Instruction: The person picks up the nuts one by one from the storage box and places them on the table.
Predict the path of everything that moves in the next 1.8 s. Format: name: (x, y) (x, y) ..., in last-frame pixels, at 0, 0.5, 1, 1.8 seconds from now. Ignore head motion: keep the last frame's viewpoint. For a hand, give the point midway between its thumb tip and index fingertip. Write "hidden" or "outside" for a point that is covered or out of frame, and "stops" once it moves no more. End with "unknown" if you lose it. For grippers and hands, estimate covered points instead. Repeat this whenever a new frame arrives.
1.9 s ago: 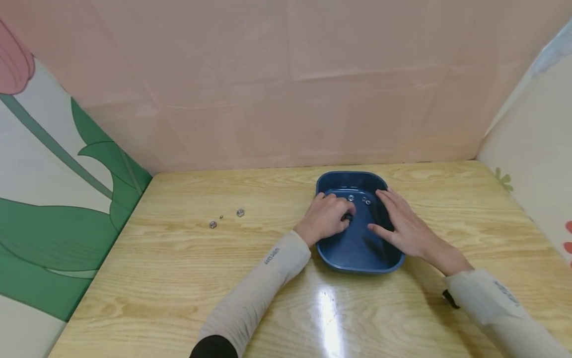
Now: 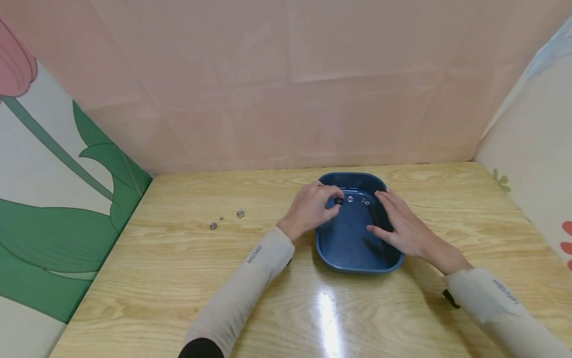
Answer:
black hex nut: (339, 201) (328, 197) (313, 193) (292, 193)
left hand: (352, 203) (342, 197) (327, 194) (306, 194)

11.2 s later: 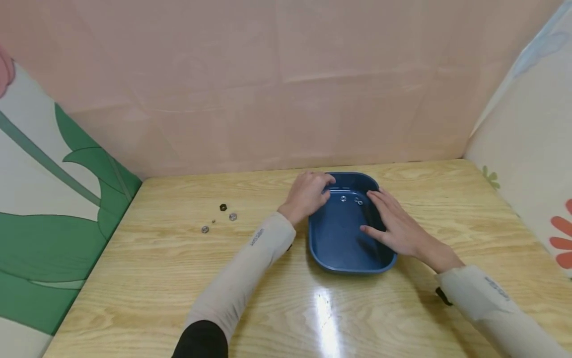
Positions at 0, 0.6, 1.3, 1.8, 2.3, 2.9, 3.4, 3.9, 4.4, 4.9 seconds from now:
left hand: (344, 187) (351, 188) (356, 190) (359, 191) (359, 193) (358, 199) (355, 205) (357, 203) (360, 199) (357, 196)

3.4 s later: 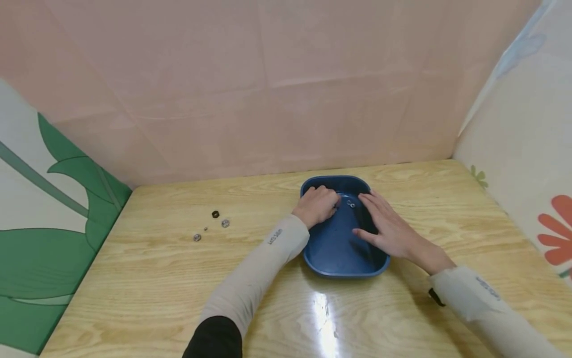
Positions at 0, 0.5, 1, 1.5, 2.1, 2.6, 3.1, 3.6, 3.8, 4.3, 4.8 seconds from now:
silver hex nut: hidden (336, 203) (338, 200) (335, 198) (330, 195) (324, 193) (315, 191) (303, 190) (297, 191) (284, 192) (269, 193)
left hand: (348, 207) (350, 205) (353, 202) (350, 199) (346, 195) (339, 193) (330, 192) (317, 192) (313, 191) (298, 193) (281, 195)

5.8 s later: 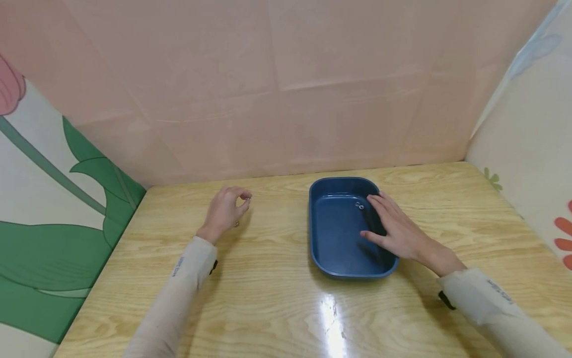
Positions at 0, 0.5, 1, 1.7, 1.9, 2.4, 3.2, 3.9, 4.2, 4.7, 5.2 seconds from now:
silver hex nut: (248, 199) (240, 202) (229, 205) (218, 210) (216, 211) (212, 212) (208, 219) (208, 219) (208, 220) hidden hidden
left hand: (261, 200) (253, 202) (243, 205) (230, 209) (228, 210) (222, 212) (219, 221) (219, 221) (221, 218) (225, 210) (233, 207)

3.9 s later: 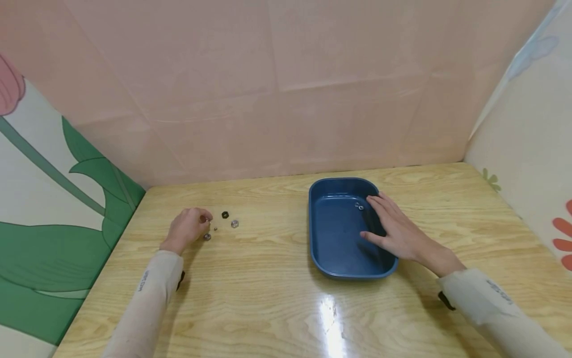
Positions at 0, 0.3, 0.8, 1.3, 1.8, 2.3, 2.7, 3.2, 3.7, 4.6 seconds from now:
left hand: (219, 222) (221, 218) (225, 211) (233, 207) (244, 203) (255, 200) (263, 198) (274, 196) (286, 194) (305, 195)

